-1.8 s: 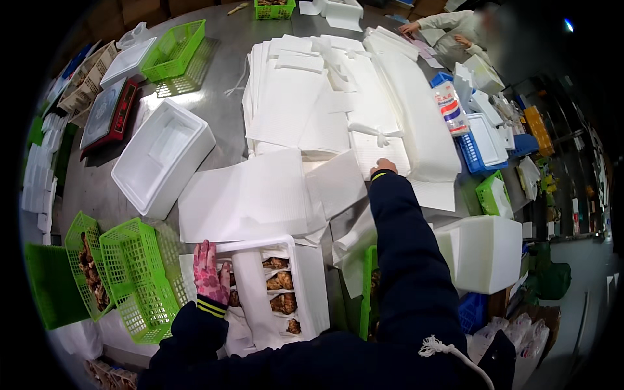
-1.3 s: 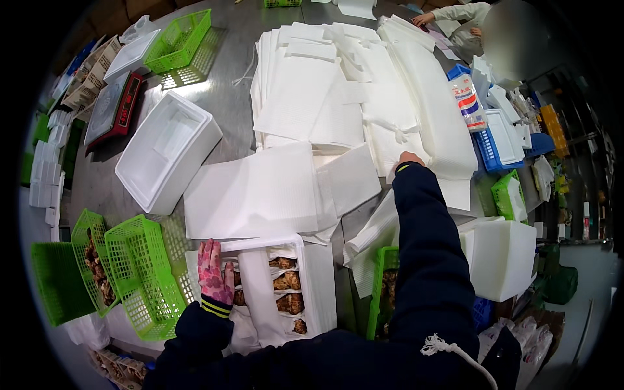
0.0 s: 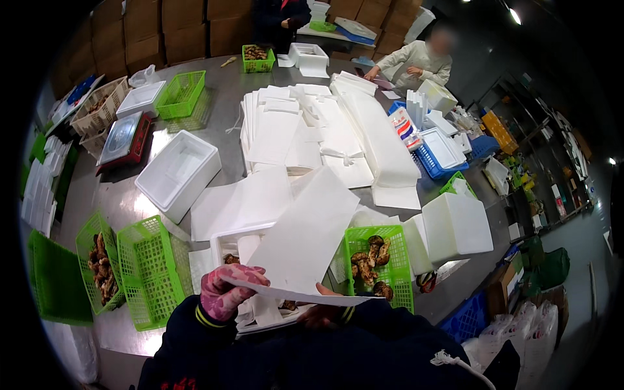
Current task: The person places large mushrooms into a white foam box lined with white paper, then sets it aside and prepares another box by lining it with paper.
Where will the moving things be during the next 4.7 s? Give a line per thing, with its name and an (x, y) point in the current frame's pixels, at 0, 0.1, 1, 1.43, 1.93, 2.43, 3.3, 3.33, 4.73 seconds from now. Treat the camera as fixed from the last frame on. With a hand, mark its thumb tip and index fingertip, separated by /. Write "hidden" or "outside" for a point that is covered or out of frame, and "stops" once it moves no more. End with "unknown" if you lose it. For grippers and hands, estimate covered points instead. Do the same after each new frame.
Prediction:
long white ribbed paper sheet: (307, 234) (298, 233) (250, 158) (252, 183) (256, 192) (256, 188) (250, 190) (249, 189) (248, 256)
left hand: (251, 294)/(254, 282) (242, 304)/(246, 295) (223, 241)/(222, 228) (227, 245)/(224, 238) (231, 246)/(228, 238) (231, 238)/(230, 231) (228, 236)/(231, 231) (228, 236)/(230, 230) (245, 333)/(250, 324)
right hand: (315, 284)/(297, 308) (307, 263)/(288, 274) (265, 152)/(264, 144) (284, 238)/(287, 226) (282, 278)/(294, 256) (283, 274)/(293, 252) (299, 227)/(300, 231) (298, 227)/(298, 230) (307, 312)/(304, 310)

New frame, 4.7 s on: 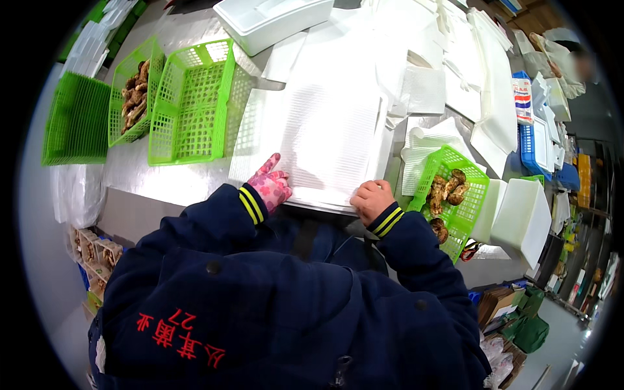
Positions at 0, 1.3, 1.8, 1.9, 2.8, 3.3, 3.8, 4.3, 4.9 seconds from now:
large thick-stemmed mushroom: (437, 194) (420, 173) (307, 185) (308, 187) (306, 184) (300, 180) (302, 180) (307, 186) (307, 183)
left hand: (276, 202)/(287, 195) (303, 192)/(309, 181) (290, 192)/(293, 166) (289, 195)/(294, 171) (284, 185)/(285, 164) (279, 186)/(276, 160) (284, 180)/(285, 159) (290, 190)/(293, 169) (285, 192)/(286, 167)
right hand: (358, 210)/(356, 205) (411, 200)/(419, 181) (327, 200)/(320, 178) (327, 202)/(322, 180) (367, 158)/(370, 145) (307, 194)/(311, 170) (320, 183)/(319, 173) (320, 199)/(320, 179) (342, 185)/(345, 171)

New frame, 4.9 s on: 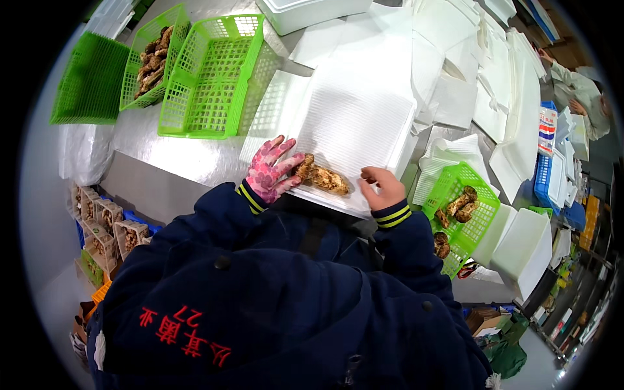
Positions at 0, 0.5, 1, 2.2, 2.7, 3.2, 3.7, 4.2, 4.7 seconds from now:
long white ribbed paper sheet: (359, 102) (359, 102) (359, 102) (359, 102) (359, 102) (362, 90) (361, 105) (359, 111) (360, 115)
large thick-stemmed mushroom: (321, 176) (353, 165) (463, 227) (454, 230) stops
slender small-capped mushroom: (443, 218) (443, 218) (443, 218) (320, 179) (320, 180) stops
left hand: (296, 180)/(302, 156) (293, 178)/(298, 159) (297, 190)/(299, 176) (298, 179)/(305, 161) (297, 176)/(305, 159) (316, 137)/(301, 98) (310, 136)/(301, 105) (303, 153)/(296, 135) (310, 184)/(317, 170)
right hand: (357, 184)/(361, 170) (353, 185)/(365, 170) (450, 228)/(462, 225) (340, 194)/(342, 180) (360, 164)/(367, 151) (409, 100)/(417, 97) (410, 155)/(411, 142) (376, 186)/(377, 185) (366, 190)/(378, 184)

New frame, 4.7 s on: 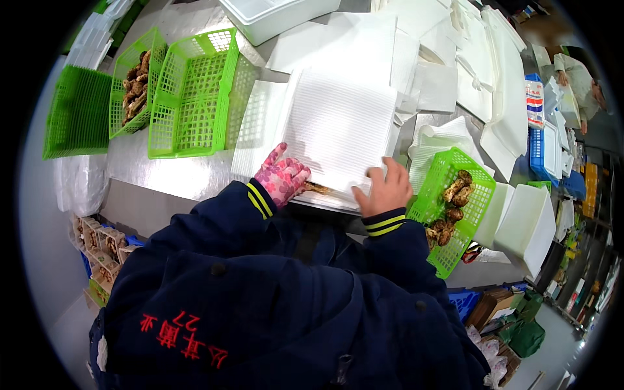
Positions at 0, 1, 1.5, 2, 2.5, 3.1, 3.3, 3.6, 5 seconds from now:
long white ribbed paper sheet: (341, 112) (351, 108) stops
large thick-stemmed mushroom: (452, 215) (452, 215) (458, 197) (429, 169) (351, 164) (344, 175) (346, 174) (348, 175) (341, 175)
left hand: (301, 187)/(306, 172) (291, 168)/(301, 149) (296, 164)/(305, 149) (339, 182)/(344, 140) (335, 161)/(334, 157) (318, 175)/(326, 158) (320, 174)/(326, 153) (328, 178)/(336, 167) (304, 130)/(292, 117)
right hand: (358, 186)/(368, 179) (430, 235)/(451, 228) (442, 215)/(461, 213) (443, 180)/(452, 167) (375, 174)/(387, 158) (354, 190)/(363, 164) (356, 190)/(366, 163) (360, 188)/(364, 169) (379, 161)/(382, 148)

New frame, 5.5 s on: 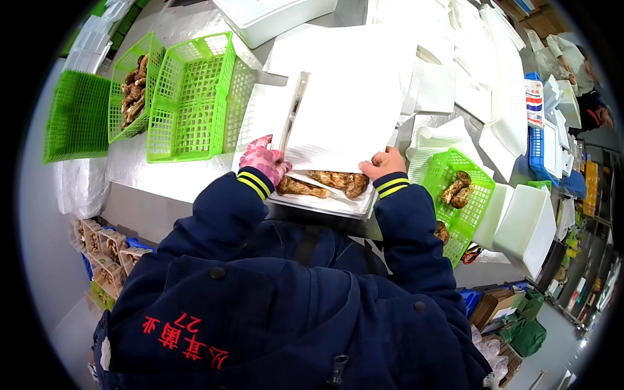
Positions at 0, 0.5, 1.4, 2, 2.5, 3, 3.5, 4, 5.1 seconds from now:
mushroom with round dark cap: (455, 186) (455, 186) (455, 186) (455, 186) (457, 185) (316, 150) (319, 156) (318, 156) (313, 156)
left hand: (286, 166)/(278, 158) (302, 161)/(318, 128) (290, 171)/(293, 165) (287, 170)/(299, 160) (297, 182)/(291, 164) (292, 168)/(284, 155) (302, 164)/(324, 148) (304, 160)/(320, 149) (295, 130)/(290, 128)
right hand: (361, 166)/(373, 168) (360, 167)/(368, 167) (335, 187)/(336, 172) (386, 176)/(396, 167) (445, 190)/(452, 195) (346, 166)/(341, 150) (353, 178)/(354, 171) (371, 157)/(377, 148) (372, 150)/(378, 144)

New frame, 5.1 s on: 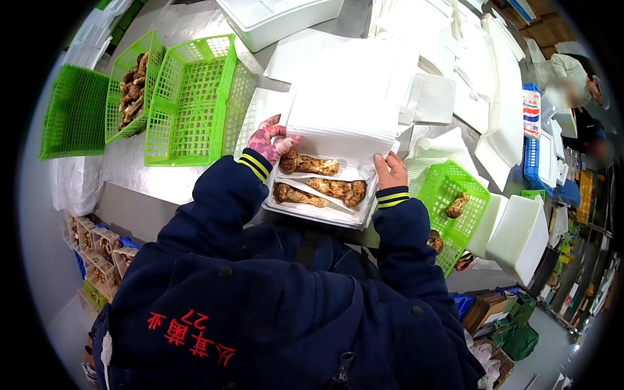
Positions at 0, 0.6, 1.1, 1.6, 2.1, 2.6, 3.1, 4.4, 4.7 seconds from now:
short stubby mushroom: (456, 205) (456, 205) (456, 205) (438, 178) (351, 153) (345, 150) (351, 158) stops
left hand: (293, 138)/(289, 136) (325, 171)/(335, 157) (315, 174)/(331, 160) (311, 176)/(325, 160) (312, 176)/(328, 163) (312, 175)/(327, 163) (315, 173)/(326, 159) (331, 156)/(340, 139) (339, 170)/(349, 150)
right hand: (370, 160)/(376, 154) (365, 171)/(372, 168) (434, 181)/(447, 176) (429, 189)/(447, 176) (374, 162)/(378, 152) (346, 162)/(350, 143) (376, 150)/(380, 143) (355, 167)/(365, 151) (365, 158)/(378, 143)

